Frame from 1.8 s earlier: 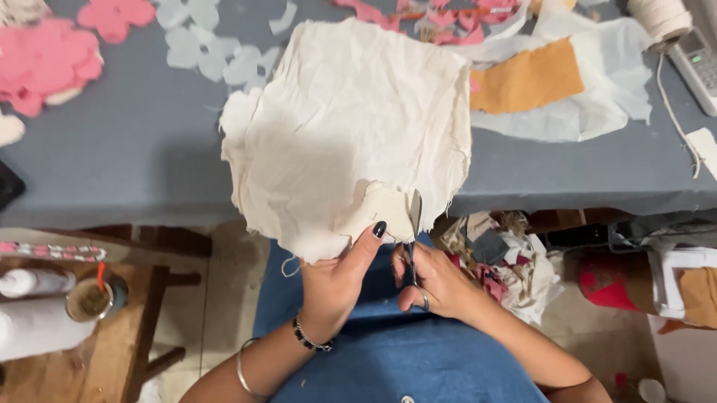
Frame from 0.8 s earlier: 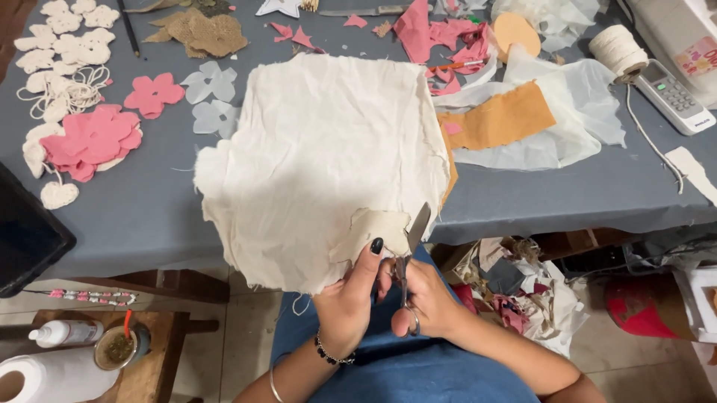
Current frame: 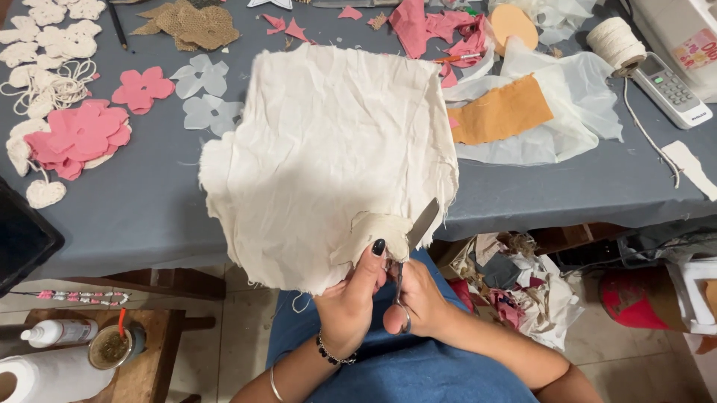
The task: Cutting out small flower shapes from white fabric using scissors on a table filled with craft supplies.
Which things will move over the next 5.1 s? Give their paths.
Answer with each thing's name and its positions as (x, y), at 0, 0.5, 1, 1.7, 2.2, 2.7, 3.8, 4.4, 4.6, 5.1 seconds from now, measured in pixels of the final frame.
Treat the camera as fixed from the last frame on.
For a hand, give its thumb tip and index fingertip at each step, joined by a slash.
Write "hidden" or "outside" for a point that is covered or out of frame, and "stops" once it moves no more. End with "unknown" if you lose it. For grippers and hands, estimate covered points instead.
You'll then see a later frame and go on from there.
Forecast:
metal scissors: (401, 260) (403, 259) (403, 260) (417, 262) (412, 282) (401, 290) (351, 225) (320, 258) (318, 257) (389, 275)
large white fabric sheet: (334, 161) (332, 161) (334, 162) (336, 169) (304, 196) (299, 202) (272, 215) stops
cream flower-shaped template with fabric cutout: (374, 237) (372, 240) (374, 241) (373, 250) (348, 263) (344, 263) (304, 286) stops
left hand: (373, 246)/(374, 286) (377, 245)/(378, 289) (376, 249)/(377, 290) (373, 261)/(369, 241) (350, 279)/(350, 283) (347, 273)/(327, 247) (301, 288)/(295, 268) (306, 296)/(299, 281) (305, 295)/(292, 274) (300, 292)/(286, 269)
right hand: (398, 324)/(381, 283) (400, 320)/(385, 290) (399, 319)/(386, 292) (402, 325)/(412, 301) (426, 354)/(428, 326) (424, 365)/(420, 337) (339, 278)/(349, 270) (338, 275)/(346, 261) (337, 274)/(346, 262) (403, 345)/(399, 312)

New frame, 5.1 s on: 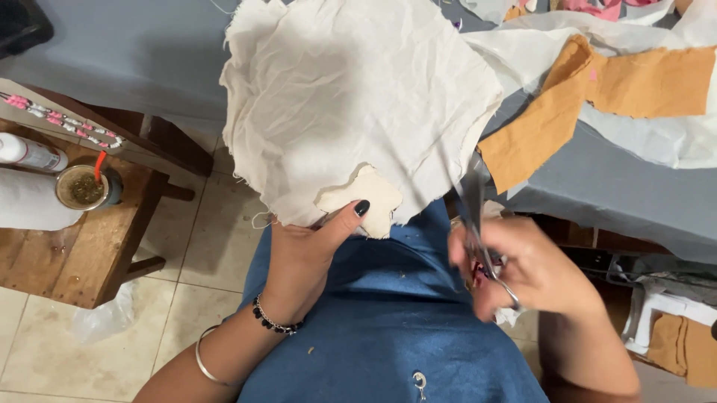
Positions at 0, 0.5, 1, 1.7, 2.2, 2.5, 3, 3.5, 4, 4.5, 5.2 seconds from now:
metal scissors: (473, 224) (448, 247) (432, 233) (423, 234) (419, 235) (414, 229) (403, 228) (407, 225) (410, 237) (433, 250) (327, 130)
large white fabric sheet: (354, 103) (359, 103) (375, 111) (362, 112) (351, 117) (359, 115) (360, 114) (362, 121) (358, 127) (378, 137) (386, 118)
cream flower-shaped template with fabric cutout: (362, 200) (367, 201) (379, 214) (359, 217) (349, 225) (360, 224) (355, 222) (356, 227) (351, 236) (341, 218) (331, 198)
left hand: (361, 206)/(348, 174) (366, 208)/(352, 169) (378, 219)/(370, 191) (350, 224)/(349, 187) (339, 230)/(337, 196) (354, 230)/(351, 199) (354, 228)/(356, 212) (351, 232)/(347, 201) (335, 239)/(330, 211) (329, 225)/(342, 186) (329, 209)/(335, 172)
right hand: (474, 305)/(462, 265) (515, 326)/(483, 312) (455, 307)/(440, 284) (442, 307)/(443, 275) (438, 308)/(445, 277) (434, 302)/(430, 273) (413, 299)/(413, 279) (408, 301)/(419, 279) (420, 313)/(422, 280) (476, 336)/(471, 325) (347, 169)/(365, 137)

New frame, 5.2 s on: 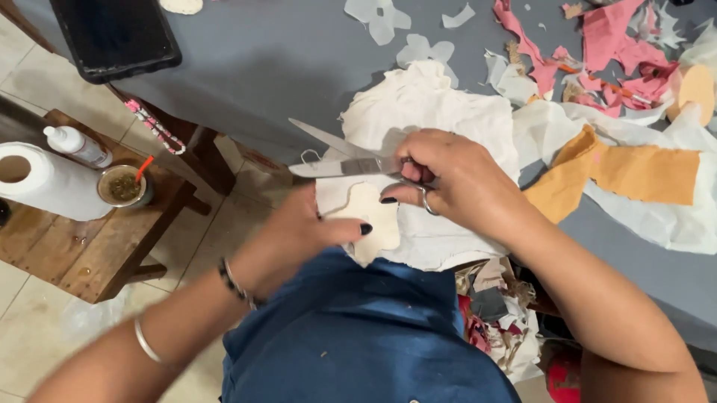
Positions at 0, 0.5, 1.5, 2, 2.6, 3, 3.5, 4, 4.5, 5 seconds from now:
metal scissors: (375, 165) (405, 154) (433, 253) (455, 259) (643, 128) (681, 142) (673, 137) (688, 121) outside (706, 98)
large white fabric sheet: (426, 162) (409, 170) (428, 167) (497, 181) outside outside outside outside outside outside
cream flower-shaped template with fabric cutout: (367, 222) (363, 213) (366, 215) (397, 219) (626, 60) (695, 42) (714, 20) (716, 23) outside outside
left hand: (366, 230)/(372, 201) (374, 208)/(379, 198) (385, 215)/(390, 212) (417, 220)/(423, 205) (667, 63)/(675, 41) outside outside outside outside outside
right hand: (385, 199)/(406, 175) (410, 209)/(424, 162) (450, 331)/(453, 318) (466, 339)/(466, 313) (608, 211)/(623, 213) (645, 204)/(658, 209) (632, 195)/(657, 196) (649, 177)/(654, 186) outside/(651, 163) (650, 144)/(644, 162)

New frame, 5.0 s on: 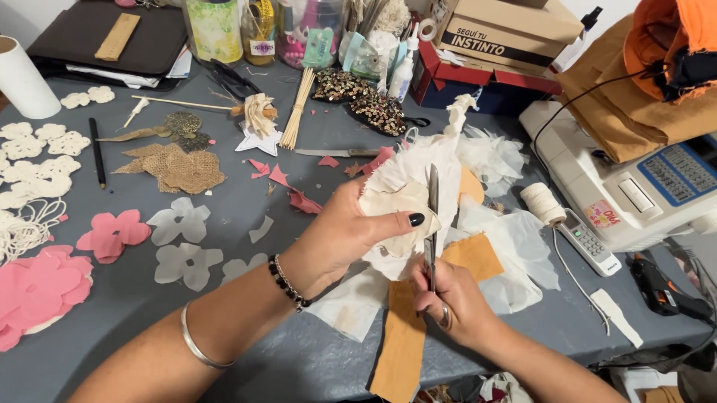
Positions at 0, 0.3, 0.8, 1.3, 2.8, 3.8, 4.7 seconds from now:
metal scissors: (431, 237) (434, 236) (443, 250) (363, 155) (352, 232) (337, 215) (372, 227)
large white fabric sheet: (417, 190) (409, 208) (394, 217) (368, 253) (329, 226) (326, 219) (326, 249)
cream flower-shaped template with fabric cutout: (398, 213) (391, 214) (369, 206) (341, 210) (296, 201) (296, 206) (302, 208)
left hand: (414, 216)/(409, 165) (404, 216)/(394, 154) (389, 224)/(395, 191) (353, 215)/(354, 191) (305, 178)/(300, 178) (307, 182)/(310, 179) (313, 204)/(309, 203)
right hand: (415, 291)/(429, 292) (413, 290)/(433, 287) (464, 331)/(464, 297) (367, 205)/(379, 159) (370, 288)/(368, 294) (334, 280)/(345, 266) (383, 294)/(399, 274)

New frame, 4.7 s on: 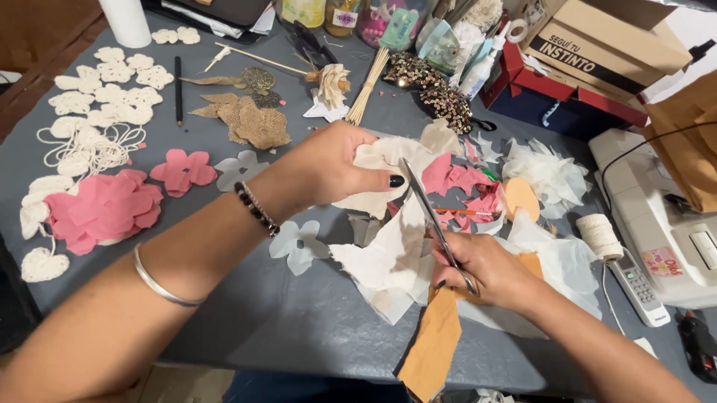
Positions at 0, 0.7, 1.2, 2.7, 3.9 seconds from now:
metal scissors: (431, 218) (437, 238) (438, 238) (404, 232) (405, 233)
large white fabric sheet: (390, 229) (385, 238) (384, 241) (371, 247) (372, 253)
cream flower-shaped template with fabric cutout: (375, 185) (368, 201) (369, 210) (361, 221) (354, 227)
left hand: (388, 183)/(382, 181) (383, 190)/(380, 187) (387, 200)/(385, 191) (393, 225)/(387, 204) (381, 238)/(381, 209)
right hand: (432, 286)/(447, 271) (444, 313)/(457, 292) (444, 314)/(461, 291) (411, 309)/(421, 285) (409, 313)/(425, 288)

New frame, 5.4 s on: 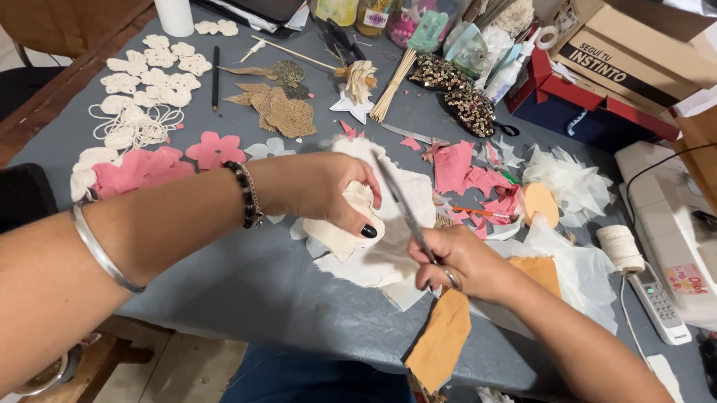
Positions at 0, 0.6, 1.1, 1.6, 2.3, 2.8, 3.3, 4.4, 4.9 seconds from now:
metal scissors: (410, 221) (523, 156) (520, 173) (525, 181) (427, 208) (431, 204) (427, 205) (430, 204) (431, 199)
cream flower-shaped template with fabric cutout: (347, 222) (423, 213) (420, 204) (422, 196) (410, 158) (409, 157) (404, 153) (401, 168) (415, 179)
left hand: (371, 233)/(371, 200) (438, 210)/(445, 188) (439, 186)/(438, 186) (432, 194)/(427, 187) (412, 157)/(406, 150) (413, 157)/(407, 146) (399, 158)/(396, 153) (406, 166)/(393, 173) (422, 172)/(412, 186)
right hand: (413, 284)/(426, 267) (447, 203)/(470, 190) (439, 208)/(459, 196) (445, 201)/(471, 202) (411, 272)/(405, 242) (408, 269)/(410, 247) (405, 263)/(415, 248) (413, 265)/(425, 247) (411, 262)/(419, 252)

